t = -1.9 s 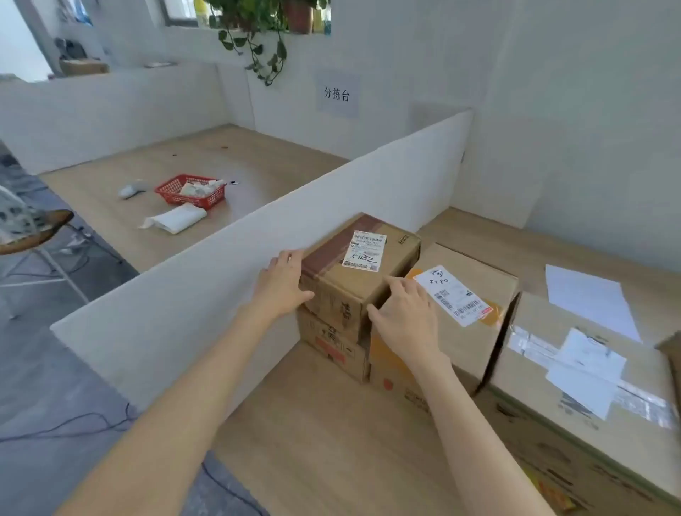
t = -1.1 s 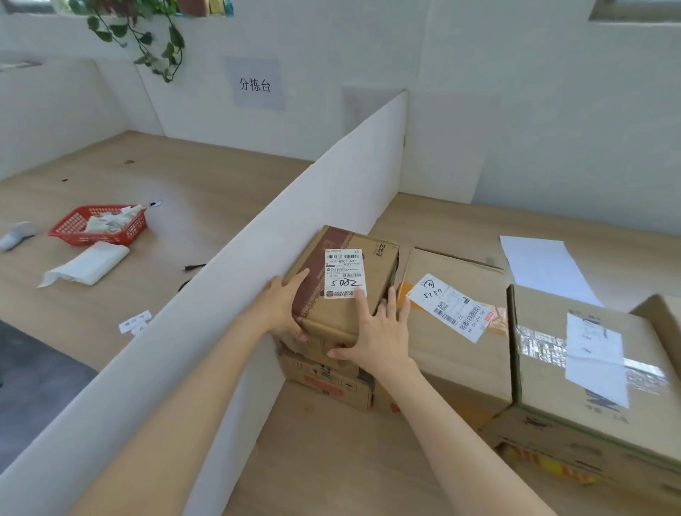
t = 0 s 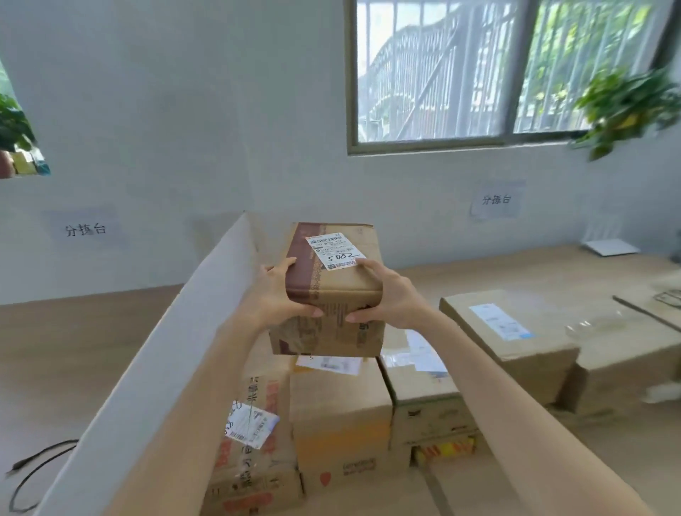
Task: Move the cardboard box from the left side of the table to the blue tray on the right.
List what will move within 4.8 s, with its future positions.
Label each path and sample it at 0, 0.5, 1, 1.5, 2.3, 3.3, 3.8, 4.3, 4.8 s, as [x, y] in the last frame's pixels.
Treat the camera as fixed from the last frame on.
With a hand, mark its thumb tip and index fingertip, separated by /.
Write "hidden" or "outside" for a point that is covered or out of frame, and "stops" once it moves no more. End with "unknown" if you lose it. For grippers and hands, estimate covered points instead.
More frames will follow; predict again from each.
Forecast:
cardboard box with maroon stripe: [331, 287] [618, 268] outside outside outside outside outside outside outside
left hand: [326, 319]/[295, 257] [627, 292]/[588, 228] outside outside outside outside outside outside outside
right hand: [346, 317]/[357, 257] [660, 306]/[679, 242] outside outside outside outside outside outside outside

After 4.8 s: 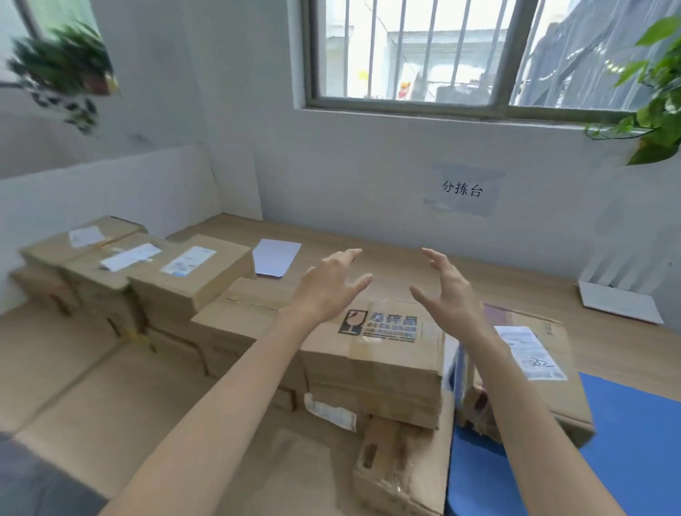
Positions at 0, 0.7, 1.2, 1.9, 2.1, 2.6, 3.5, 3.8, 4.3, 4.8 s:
cardboard box with orange tape: [80, 247] [80, 247] [80, 247] [80, 247] [74, 248] [75, 245] [50, 202] [76, 191] [150, 238] [285, 408]
left hand: [371, 271]/[359, 245] [24, 243]/[27, 229] outside [35, 263]/[55, 223] [36, 268]/[63, 228] [37, 265]/[62, 232] [8, 203]/[41, 177] [42, 194]/[67, 163] [95, 241]/[153, 197] [221, 406]/[307, 316]
right hand: [411, 286]/[423, 248] [80, 252]/[92, 221] [27, 237]/[46, 216] [38, 256]/[76, 232] [38, 262]/[78, 236] [50, 270]/[78, 236] [32, 218]/[65, 187] [53, 207]/[87, 174] [116, 266]/[164, 216] [219, 478]/[336, 421]

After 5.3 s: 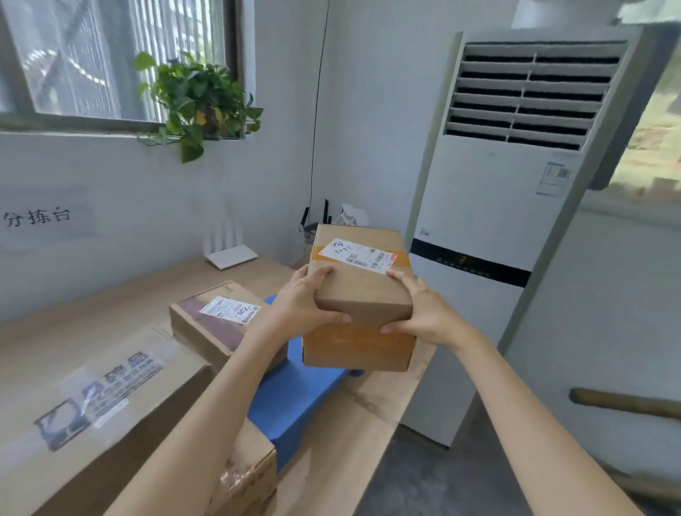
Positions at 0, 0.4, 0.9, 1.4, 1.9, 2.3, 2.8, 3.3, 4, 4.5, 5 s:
cardboard box with orange tape: [360, 296] [339, 269] [305, 289] [293, 293] stops
left hand: [350, 316]/[333, 262] [337, 285]/[315, 251] [309, 320]/[285, 286] [293, 329]/[277, 292] [292, 327]/[276, 290] [296, 286]/[267, 278] [218, 266]/[196, 266] outside unknown
right hand: [380, 329]/[387, 267] [359, 291]/[353, 247] [331, 303]/[313, 270] [322, 308]/[303, 277] [320, 308]/[302, 277] [305, 273]/[296, 261] [239, 251]/[226, 236] outside unknown

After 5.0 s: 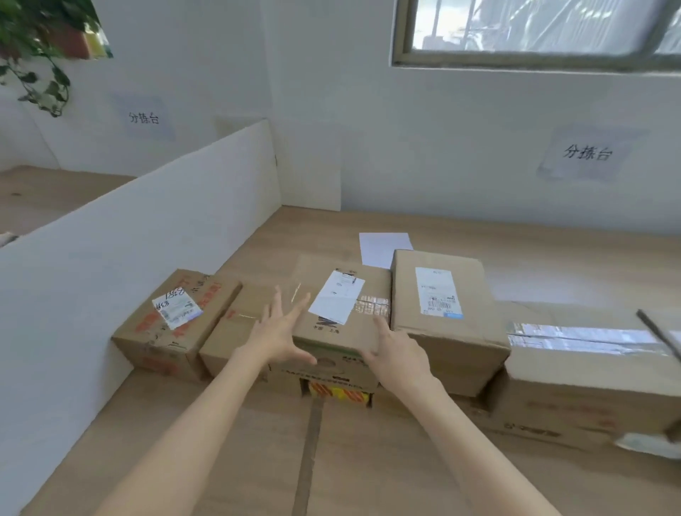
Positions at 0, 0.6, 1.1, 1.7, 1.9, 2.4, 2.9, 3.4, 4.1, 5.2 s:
cardboard box with green stripe and clear tape: [335, 319] [318, 313] [306, 250] [499, 240] [665, 266] outside outside outside outside outside
left hand: [316, 364]/[307, 292] [292, 347]/[284, 293] [276, 268]/[269, 214] [465, 246]/[460, 186] [620, 268]/[613, 199] outside outside outside outside outside
right hand: [364, 343]/[376, 313] [333, 354]/[352, 300] [336, 274]/[352, 227] [550, 269]/[580, 213] outside outside unknown

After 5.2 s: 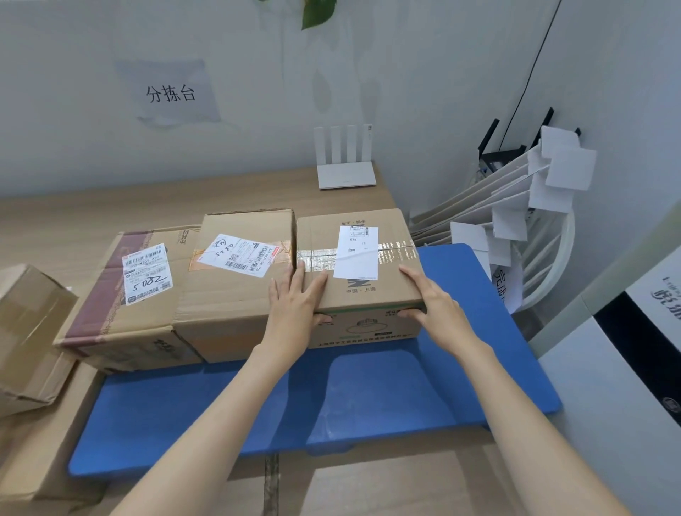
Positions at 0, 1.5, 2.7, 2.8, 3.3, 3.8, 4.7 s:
left hand: [327, 311]/[324, 266] outside outside outside outside outside outside
right hand: [402, 308]/[403, 263] [48, 276]/[65, 215] outside outside outside outside outside

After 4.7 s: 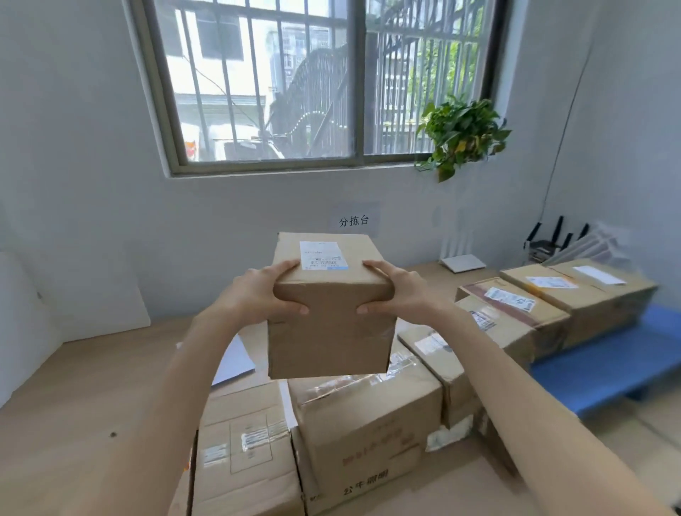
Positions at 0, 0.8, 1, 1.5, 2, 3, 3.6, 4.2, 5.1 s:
plain cardboard box with blue-marked label: [331, 303] outside outside outside outside [662, 264] [654, 266] [660, 264] outside
left hand: [308, 308]/[300, 255] outside/[658, 227] outside outside outside [659, 274]/[637, 256] [653, 281]/[635, 261] [656, 285]/[635, 262] [597, 252]/[576, 239]
right hand: [358, 308]/[364, 258] outside outside outside outside outside/[663, 256] [676, 281]/[658, 261] [677, 280]/[658, 258] [603, 238]/[583, 221]

